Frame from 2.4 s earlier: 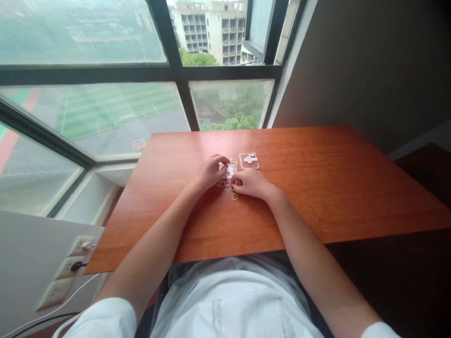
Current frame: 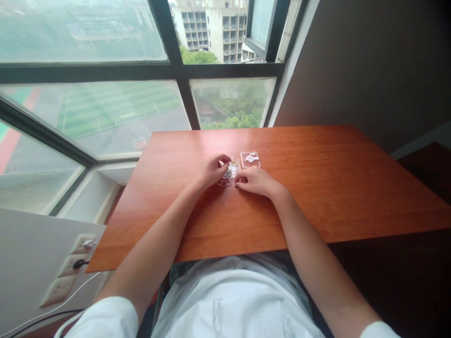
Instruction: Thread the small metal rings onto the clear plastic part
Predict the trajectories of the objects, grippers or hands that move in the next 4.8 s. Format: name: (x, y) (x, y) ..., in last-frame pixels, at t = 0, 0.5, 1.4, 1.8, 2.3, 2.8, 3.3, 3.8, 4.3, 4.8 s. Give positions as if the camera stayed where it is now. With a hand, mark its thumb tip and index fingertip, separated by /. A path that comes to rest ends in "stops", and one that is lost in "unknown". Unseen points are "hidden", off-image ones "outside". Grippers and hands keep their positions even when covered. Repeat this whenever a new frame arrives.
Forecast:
small pale yellow ring: (237, 188) (238, 186) (239, 164) hidden hidden hidden hidden hidden hidden hidden
left hand: (228, 165)/(232, 164) (228, 164)/(231, 163) (233, 163)/(233, 164) (231, 159)/(232, 158) (229, 161)/(230, 160) (228, 161)/(230, 160) (233, 162)/(234, 163) (239, 164)/(236, 167) (232, 163)/(233, 163) (225, 159)/(226, 160)
right hand: (240, 184)/(236, 185) (239, 183)/(239, 183) (242, 166)/(241, 165) (241, 169)/(239, 168) (235, 177)/(232, 176) (234, 186)/(230, 187) (239, 168)/(237, 168) (239, 167)/(237, 165) (238, 168)/(235, 167) (227, 185)/(226, 184)

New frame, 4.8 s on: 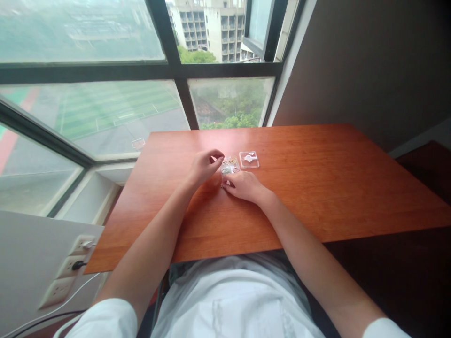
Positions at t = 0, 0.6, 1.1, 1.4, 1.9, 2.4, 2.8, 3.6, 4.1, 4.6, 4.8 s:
small pale pink ring: (223, 185) (230, 207) (230, 207) (230, 207) (230, 207) (230, 207) (230, 207) (230, 207) (230, 207) (238, 196) (237, 175)
right hand: (225, 185)/(224, 184) (241, 166)/(241, 166) (239, 170)/(238, 169) (245, 169)/(244, 168) (244, 172)/(243, 173) (234, 179)/(232, 178) (235, 184)/(234, 183) (232, 187)/(230, 186) (232, 198)/(230, 198) (241, 193)/(241, 195) (241, 179)/(239, 180)

